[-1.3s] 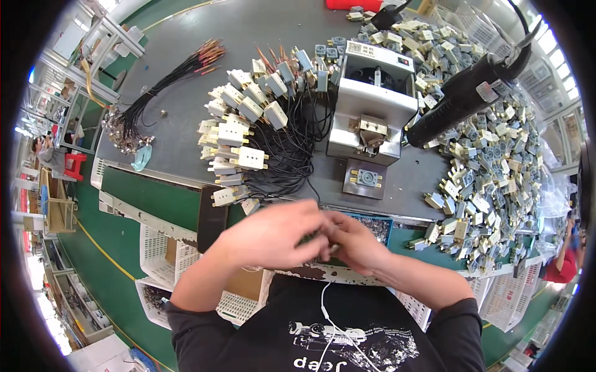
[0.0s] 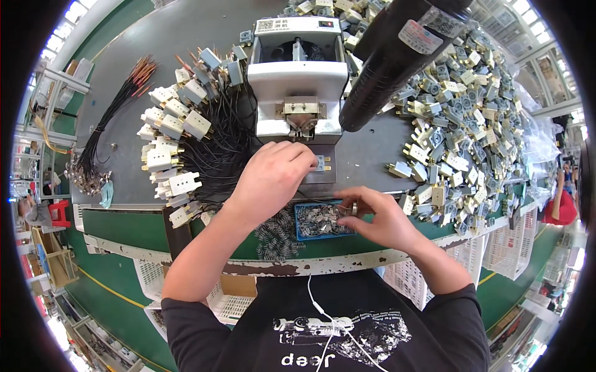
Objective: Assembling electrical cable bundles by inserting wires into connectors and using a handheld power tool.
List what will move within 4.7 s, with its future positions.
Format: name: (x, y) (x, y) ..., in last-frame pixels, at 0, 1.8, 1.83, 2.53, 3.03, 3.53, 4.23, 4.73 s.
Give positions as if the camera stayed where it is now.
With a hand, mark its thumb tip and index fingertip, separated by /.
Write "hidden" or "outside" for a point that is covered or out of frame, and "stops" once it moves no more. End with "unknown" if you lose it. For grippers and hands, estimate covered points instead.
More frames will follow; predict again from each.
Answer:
black electric screwdriver: (396, 56) (396, 56) (396, 56) (396, 56) (396, 56) (410, 56) (390, 62) (361, 51)
single black wire with metal cap: hidden (335, 184) (336, 182) (317, 205) (312, 162) (315, 164) stops
left hand: (307, 172)/(309, 166) (304, 208)/(306, 197) (300, 206)/(304, 196) (299, 214)/(287, 207) (299, 180)/(313, 153) (304, 173)/(317, 155) stops
right hand: (342, 224)/(337, 194) (341, 182)/(329, 172) (340, 181)/(329, 173) (320, 216)/(313, 192) (397, 141)/(406, 99) (358, 57)/outside (335, 45)/outside (302, 44)/outside

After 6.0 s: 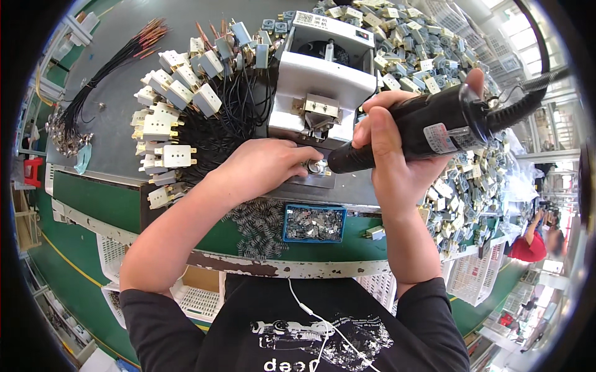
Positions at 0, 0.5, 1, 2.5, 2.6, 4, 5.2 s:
black electric screwdriver: (419, 128) (409, 129) (416, 131) hidden hidden (447, 128) (358, 91)
left hand: (303, 175)/(314, 158) (299, 173)/(311, 159) (296, 172)/(310, 158) (310, 227)/(321, 220) (310, 227)/(321, 220) (299, 174)/(297, 169) (300, 170)/(292, 157)
right hand: (373, 109)/(472, 72) (351, 114)/(458, 67) (352, 122)/(463, 61) unknown

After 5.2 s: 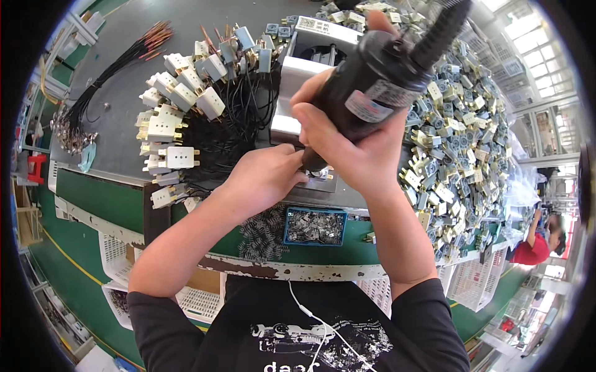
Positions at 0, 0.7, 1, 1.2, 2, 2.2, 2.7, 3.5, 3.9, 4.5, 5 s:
black electric screwdriver: (359, 96) (359, 122) (440, 142) (439, 125) (421, 87) stops
grey and white plug connector: (320, 173) (319, 172) (318, 171) (298, 162) (151, 101) (118, 95) (74, 167) hidden hidden hidden hidden
bundle of black cables with white plugs: (210, 112) (210, 112) (210, 112) (210, 112) (210, 112) (201, 107) (165, 91) (95, 111) (121, 105) (144, 100) (102, 161)
left hand: (303, 174)/(295, 161) (308, 169)/(308, 164) (309, 184)/(316, 162) (315, 192)/(328, 175) (179, 114)/(143, 76) (149, 109)/(113, 75) (98, 173)/(68, 155) (77, 113)/(94, 64) (122, 76)/(121, 58) (138, 90)/(134, 68) (48, 136)/(53, 110)
right hand: (290, 126)/(345, 33) (294, 131)/(355, 35) (388, 115)/(491, 63) (411, 102)/(474, 62) (258, 163)/(257, 132) (252, 103)/(228, 100) (189, 53)/(186, 56) (130, 151)/(112, 63) (116, 92)/(101, 43) (131, 56)/(132, 41) (221, 79)/(219, 63)

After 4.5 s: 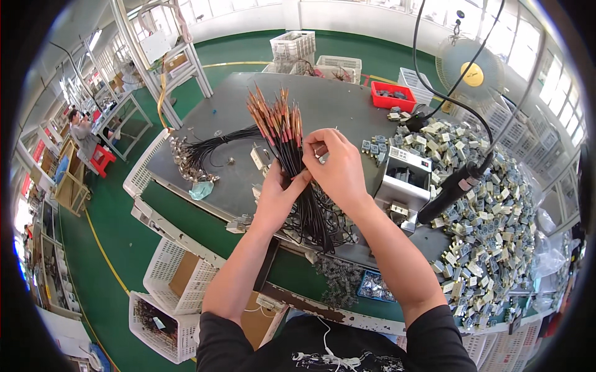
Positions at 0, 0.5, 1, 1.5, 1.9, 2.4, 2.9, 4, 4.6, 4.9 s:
bundle of black cables with white plugs: (296, 177) (272, 202) (175, 304) (186, 351) (224, 339) (240, 334) stops
left hand: (307, 171)/(297, 154) (265, 169)/(255, 152) (71, 279)/(79, 277) (163, 336)/(165, 339) (202, 344)/(207, 345) (197, 356)/(197, 355) (164, 257)/(156, 250) (335, 170)/(346, 164) (335, 233)/(347, 224) (270, 272)/(277, 264)
right hand: (307, 150)/(310, 142) (352, 182)/(353, 173) (349, 204)/(343, 188) (345, 218)/(336, 203) (340, 224)/(334, 212) (371, 241)/(365, 229) (342, 253)/(334, 240) (381, 268)/(377, 257) (357, 266)/(352, 255) (351, 305)/(344, 289)

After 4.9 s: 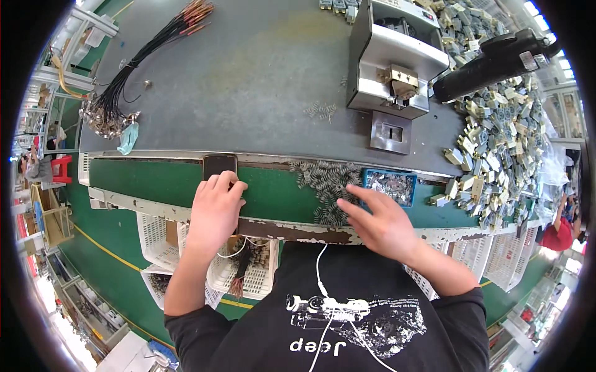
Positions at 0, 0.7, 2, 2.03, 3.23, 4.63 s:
bunch of small metal springs: (328, 188) (328, 188) (325, 178) (325, 179) (330, 177) (315, 175)
left hand: (240, 202)/(244, 190) (316, 233)/(320, 209) (308, 217)/(315, 197) (309, 217)/(315, 197) (305, 173)/(307, 142) (299, 194)/(301, 175)
right hand: (356, 220)/(343, 202) (351, 235)/(345, 211) (327, 221)/(323, 197) (327, 221)/(323, 198) (358, 180)/(353, 157) (335, 204)/(319, 188)

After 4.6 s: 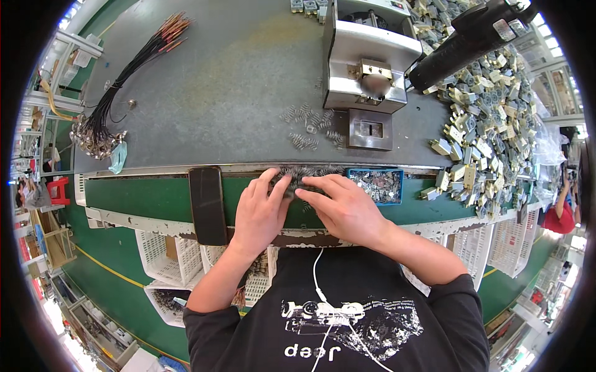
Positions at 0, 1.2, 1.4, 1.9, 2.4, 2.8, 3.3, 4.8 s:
bundle of black wires with metal caps: (116, 86) (116, 86) (116, 86) (116, 86) (116, 86) (116, 86) (116, 86) (269, 26)
bunch of small metal springs: (298, 179) (301, 189) (301, 189) (301, 189) (312, 166) (305, 180) stops
left hand: (285, 200)/(285, 181) (314, 151)/(322, 123) (282, 192)/(281, 158) (273, 204)/(268, 188) (299, 160)/(297, 146) (263, 139)/(260, 112) (119, 109)/(98, 99) (115, 176)/(82, 145)
right hand: (320, 207)/(302, 192) (338, 198)/(326, 182) (337, 199)/(323, 181) (317, 168)/(300, 152) (338, 170)/(326, 153) (319, 166)/(294, 146) (367, 167)/(356, 148) unknown

